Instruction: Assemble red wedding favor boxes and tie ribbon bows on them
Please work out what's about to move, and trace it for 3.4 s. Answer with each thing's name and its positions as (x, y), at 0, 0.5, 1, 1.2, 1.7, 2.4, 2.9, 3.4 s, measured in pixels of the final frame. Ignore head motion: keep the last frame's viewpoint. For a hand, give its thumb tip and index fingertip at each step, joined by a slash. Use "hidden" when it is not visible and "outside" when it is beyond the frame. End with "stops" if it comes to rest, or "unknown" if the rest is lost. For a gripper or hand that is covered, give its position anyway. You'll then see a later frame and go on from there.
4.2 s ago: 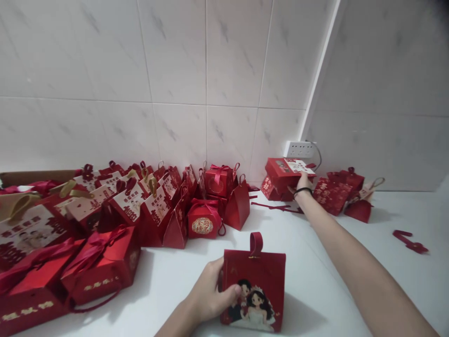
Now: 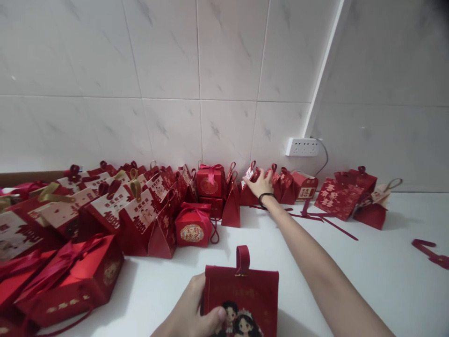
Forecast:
red favor box with bride and groom picture: (241, 303) (241, 311) (241, 310) (242, 309) (243, 313) (221, 281) (230, 300) outside
red and white triangular favor box: (249, 186) (271, 170) (257, 181) (251, 186) (243, 186) (247, 191) stops
left hand: (223, 307)/(221, 277) (230, 306)/(232, 290) (228, 307)/(231, 290) (229, 307)/(231, 289) (229, 311)/(234, 284) (209, 276)/(212, 258) (212, 261)/(214, 244) (247, 306)/(238, 313)
right hand: (248, 179)/(260, 171) (287, 171)/(282, 173) unknown

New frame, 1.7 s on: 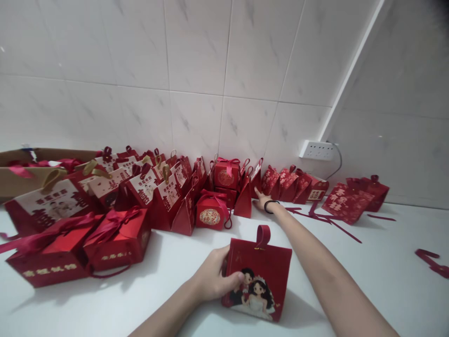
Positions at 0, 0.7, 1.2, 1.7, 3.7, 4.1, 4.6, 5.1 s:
red favor box with bride and groom picture: (257, 279) (240, 253) (248, 267) (267, 304) (258, 263) (260, 261) (267, 256) (265, 242)
left hand: (247, 275)/(248, 259) (231, 247)/(231, 235) (236, 234)/(234, 223) (267, 268)/(259, 273) unknown
right hand: (253, 199)/(254, 189) (248, 263)/(258, 239) (256, 275)/(254, 242) (275, 271)/(274, 264) (287, 250)/(262, 234) (271, 274)/(271, 228) (282, 248)/(283, 236) (297, 237)/(277, 231)

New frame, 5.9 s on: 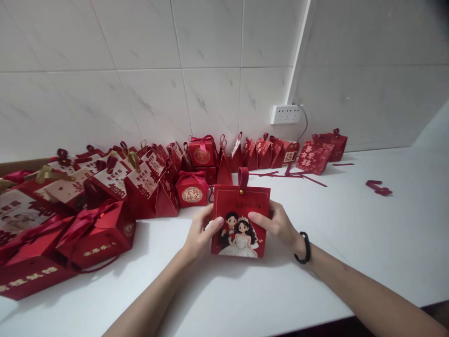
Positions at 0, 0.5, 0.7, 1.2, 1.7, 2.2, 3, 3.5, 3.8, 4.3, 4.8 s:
red favor box with bride and groom picture: (240, 222) (240, 222) (240, 225) (242, 235) (242, 236) (232, 222) (233, 224) (233, 224) (233, 224) (233, 224) (225, 201)
left hand: (225, 217)/(229, 213) (224, 215)/(227, 220) (225, 217)/(226, 224) (227, 221)/(224, 233) (225, 221)/(219, 235) (214, 213)/(210, 227) (214, 214)/(210, 227) (214, 213)/(209, 227) (214, 214)/(210, 227) (214, 215)/(210, 227) (215, 206)/(216, 208)
right hand: (248, 213)/(244, 205) (248, 210)/(243, 203) (250, 207)/(244, 207) (254, 204)/(263, 224) (253, 204)/(263, 225) (247, 215)/(235, 206) (247, 215)/(236, 211) (247, 214)/(236, 212) (248, 215)/(236, 212) (248, 215)/(237, 211) (233, 231)/(246, 190)

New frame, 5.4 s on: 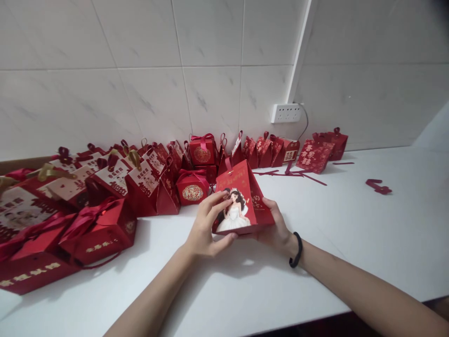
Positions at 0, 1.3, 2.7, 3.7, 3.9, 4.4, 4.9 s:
red favor box with bride and groom picture: (240, 200) (246, 198) (252, 193) (234, 224) (234, 227) (234, 236) (239, 244)
left hand: (234, 233)/(234, 201) (221, 212)/(219, 190) (229, 214)/(224, 200) (216, 210)/(218, 214) (212, 211)/(216, 207) (215, 203)/(213, 212) (225, 220)/(225, 230)
right hand: (259, 197)/(234, 199) (256, 213)/(239, 191) (265, 193)/(257, 184) (255, 224)/(234, 207) (255, 226)/(235, 210) (251, 219)/(249, 202) (255, 215)/(257, 217)

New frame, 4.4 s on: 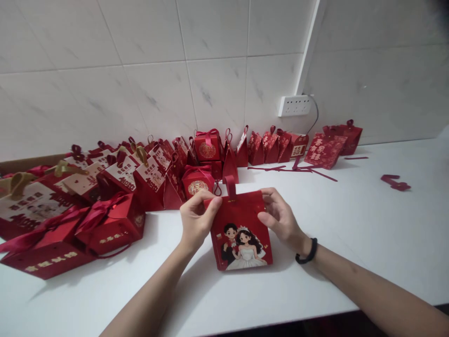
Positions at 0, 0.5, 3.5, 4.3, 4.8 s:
red favor box with bride and groom picture: (240, 231) (245, 239) (251, 220) (245, 208) (273, 233)
left hand: (221, 198)/(218, 207) (231, 215)/(231, 225) (255, 250)/(246, 233) (250, 221)/(238, 201) (255, 271)/(255, 218)
right hand: (257, 215)/(255, 197) (261, 210)/(263, 212) (261, 191)/(254, 195) (250, 199)/(234, 209) (256, 205)/(250, 210)

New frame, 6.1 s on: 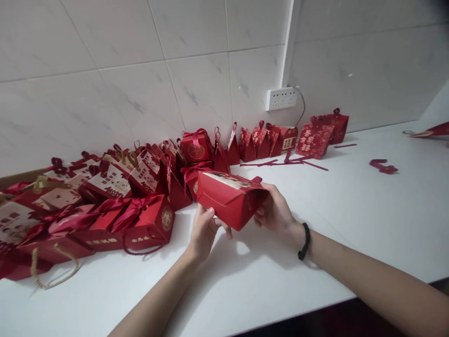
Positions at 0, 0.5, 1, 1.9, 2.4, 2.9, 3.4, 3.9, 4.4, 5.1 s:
red favor box with bride and groom picture: (230, 198) (243, 201) (246, 208) (260, 212) (253, 194) (247, 215) (238, 242) (242, 246) (243, 247) (246, 244)
left hand: (215, 207)/(222, 206) (223, 221)/(224, 203) (209, 216)/(230, 196) (236, 244)/(240, 208) (240, 250)/(226, 197) (231, 231)/(234, 200) (235, 211)/(232, 212) (237, 212)/(233, 224) (235, 213)/(230, 231) (235, 214)/(231, 228)
right hand: (259, 184)/(264, 205) (256, 184)/(264, 204) (263, 179)/(257, 188) (284, 180)/(273, 181) (275, 172)/(262, 181) unknown

